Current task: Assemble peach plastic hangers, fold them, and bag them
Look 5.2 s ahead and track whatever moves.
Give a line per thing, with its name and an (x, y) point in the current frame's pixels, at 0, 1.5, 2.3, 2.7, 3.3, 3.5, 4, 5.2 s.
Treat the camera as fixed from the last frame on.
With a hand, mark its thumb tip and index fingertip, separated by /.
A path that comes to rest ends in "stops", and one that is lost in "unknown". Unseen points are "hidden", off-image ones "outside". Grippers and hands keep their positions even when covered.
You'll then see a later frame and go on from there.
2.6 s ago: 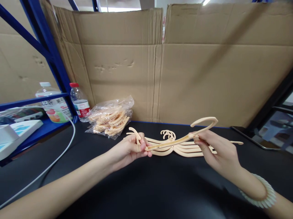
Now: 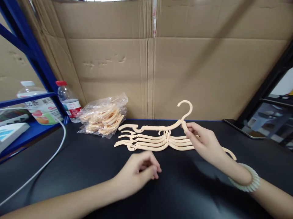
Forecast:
peach folding plastic hanger: (181, 123) (168, 142) (166, 132) stops
peach folding plastic hanger: (168, 144) (167, 139) (165, 130) stops
stack of peach plastic hangers: (167, 138) (166, 134) (165, 126) stops
left hand: (157, 168)/(159, 172) (157, 181)/(168, 168) (154, 160)/(157, 147) (154, 159)/(156, 147) (153, 159)/(156, 148) (152, 160)/(157, 152) stops
right hand: (186, 131)/(182, 131) (171, 146)/(170, 133) (176, 137)/(166, 124) (180, 135)/(169, 123) (179, 135)/(173, 134) (176, 145)/(170, 145) (177, 149)/(170, 148) unknown

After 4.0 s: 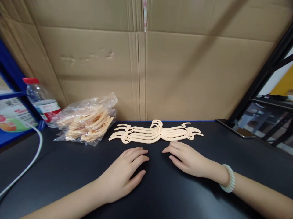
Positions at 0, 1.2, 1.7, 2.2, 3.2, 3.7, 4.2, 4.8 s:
peach folding plastic hanger: (160, 137) (160, 137) (160, 137) (160, 137) (161, 141) (162, 135) (171, 124) (170, 127)
left hand: (143, 171)/(151, 162) (143, 171)/(151, 162) (143, 171)/(150, 163) (142, 171)/(150, 163) (142, 173)/(151, 167) (141, 173)/(151, 166) (138, 164)/(145, 152) (129, 148)/(124, 131)

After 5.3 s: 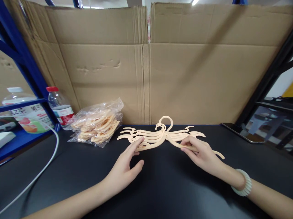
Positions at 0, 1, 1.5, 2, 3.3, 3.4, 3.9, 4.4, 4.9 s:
peach folding plastic hanger: (165, 136) (163, 137) (161, 135) (163, 149) (163, 170) (162, 172) (160, 169) (159, 169) (160, 166)
left hand: (143, 159)/(145, 138) (143, 148)/(143, 149) (143, 148)/(143, 147) (141, 147)/(138, 151) (157, 165)/(158, 158) (157, 165)/(157, 160) (158, 165)/(154, 163) (155, 162)/(155, 156) (150, 173)/(158, 162)
right hand: (183, 147)/(183, 148) (193, 142)/(186, 140) (186, 143)/(181, 137) (187, 144)/(187, 133) (178, 191)/(161, 164) (179, 196)/(160, 166) (179, 198)/(160, 163) (175, 200)/(158, 166) (174, 193)/(161, 158)

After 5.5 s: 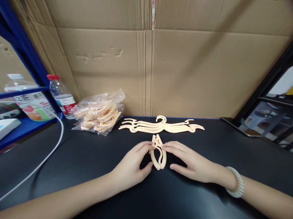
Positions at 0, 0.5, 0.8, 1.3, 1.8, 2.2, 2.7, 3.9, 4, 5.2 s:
left hand: (151, 163)/(158, 151) (148, 162)/(156, 150) (148, 162)/(156, 149) (148, 161)/(156, 147) (149, 161)/(156, 146) (143, 150)/(147, 138) (142, 146)/(147, 138) (142, 148)/(146, 147) stops
right hand: (171, 168)/(160, 150) (172, 170)/(160, 151) (172, 169)/(160, 150) (173, 166)/(160, 151) (175, 167)/(161, 154) (175, 165)/(162, 153) (179, 155)/(170, 154) (179, 155)/(170, 153) (179, 155)/(170, 153) (185, 135)/(179, 131)

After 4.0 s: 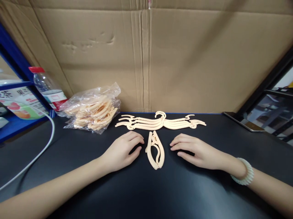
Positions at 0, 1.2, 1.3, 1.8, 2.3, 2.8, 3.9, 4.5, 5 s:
peach folding plastic hanger: (163, 125) (163, 125) (164, 126) (165, 120) (173, 110) (162, 119) (161, 119) (161, 124) (164, 148)
left hand: (139, 147)/(144, 145) (139, 147)/(144, 146) (139, 147)/(144, 146) (137, 146)/(144, 142) (135, 138)/(136, 125) (139, 143)/(143, 123) (141, 135)/(141, 141) (139, 134)/(136, 139) (140, 135)/(136, 142)
right hand: (179, 154)/(170, 151) (186, 132)/(179, 128) (185, 132)/(180, 129) (186, 126)/(184, 127) (191, 123)/(188, 120) (187, 130)/(180, 126) (189, 129)/(187, 126) (189, 128)/(188, 126) (193, 125)/(195, 128)

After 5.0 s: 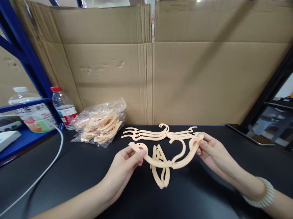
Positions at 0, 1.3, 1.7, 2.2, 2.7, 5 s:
peach folding plastic hanger: (170, 164) (167, 174) (166, 174) (177, 154) (176, 161) (172, 165)
left hand: (147, 150)/(142, 157) (161, 168)/(160, 169) (160, 167)/(158, 169) (156, 170)/(160, 156) (159, 201)/(169, 173) (154, 185)/(164, 169)
right hand: (198, 140)/(200, 142) (187, 203)/(170, 172) (187, 197)/(171, 174) (185, 163)/(172, 152) (182, 173)/(171, 160) unknown

